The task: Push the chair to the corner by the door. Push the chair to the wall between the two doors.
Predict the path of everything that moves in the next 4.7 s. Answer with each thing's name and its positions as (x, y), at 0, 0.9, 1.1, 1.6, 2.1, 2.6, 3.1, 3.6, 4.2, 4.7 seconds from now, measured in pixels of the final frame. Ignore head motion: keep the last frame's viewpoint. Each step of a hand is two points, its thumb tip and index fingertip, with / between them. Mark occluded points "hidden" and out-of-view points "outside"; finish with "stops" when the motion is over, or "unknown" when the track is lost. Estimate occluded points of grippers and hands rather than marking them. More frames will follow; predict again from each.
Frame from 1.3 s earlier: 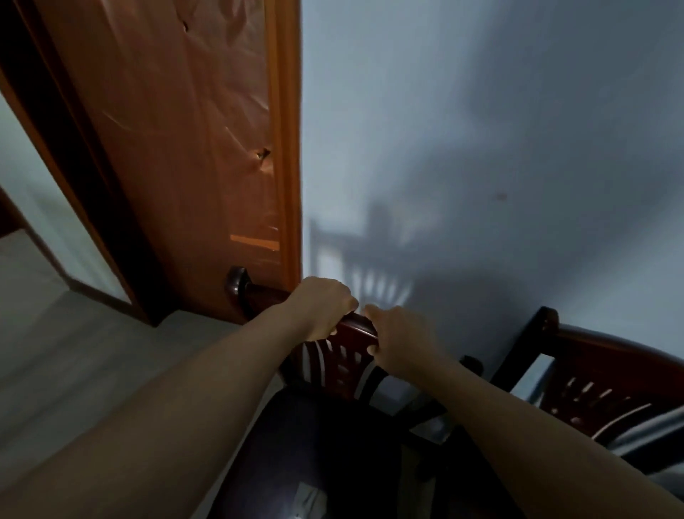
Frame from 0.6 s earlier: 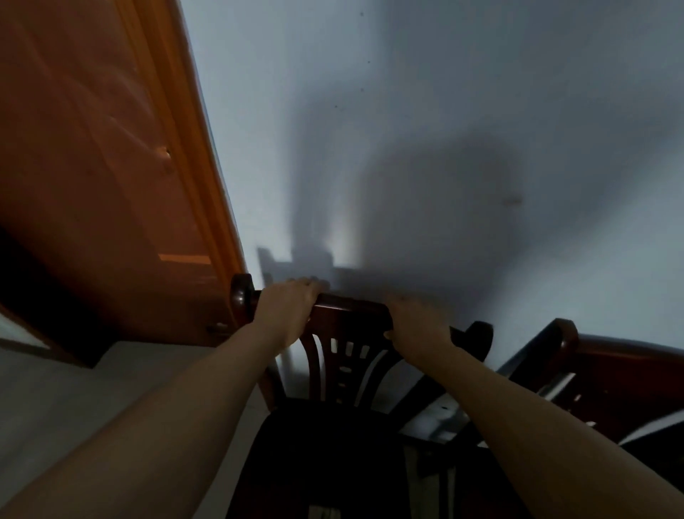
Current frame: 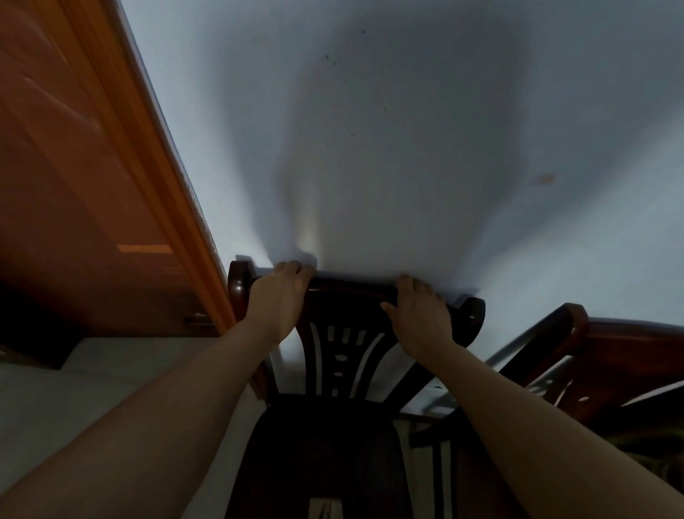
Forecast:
left hand: (297, 287)/(309, 268) (252, 409)/(259, 346) (218, 479)/(211, 400) outside unknown
right hand: (383, 299)/(401, 284) (331, 414)/(338, 338) (305, 466)/(302, 365) outside outside unknown

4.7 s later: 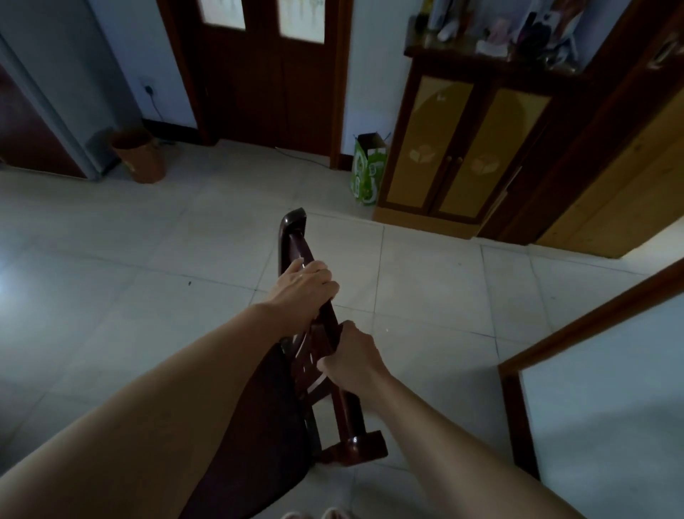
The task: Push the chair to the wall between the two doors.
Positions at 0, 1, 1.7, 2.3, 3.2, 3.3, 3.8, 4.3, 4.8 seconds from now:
dark wooden chair with a plain seat: (291, 394) (393, 379) (593, 405) (610, 372) (615, 398) (621, 403) (640, 398) (654, 393) (673, 386)
left hand: (318, 302)/(329, 296) (418, 267)/(429, 273) outside outside outside outside outside outside outside
right hand: (323, 357)/(330, 341) (444, 366)/(438, 341) outside outside outside outside outside outside outside

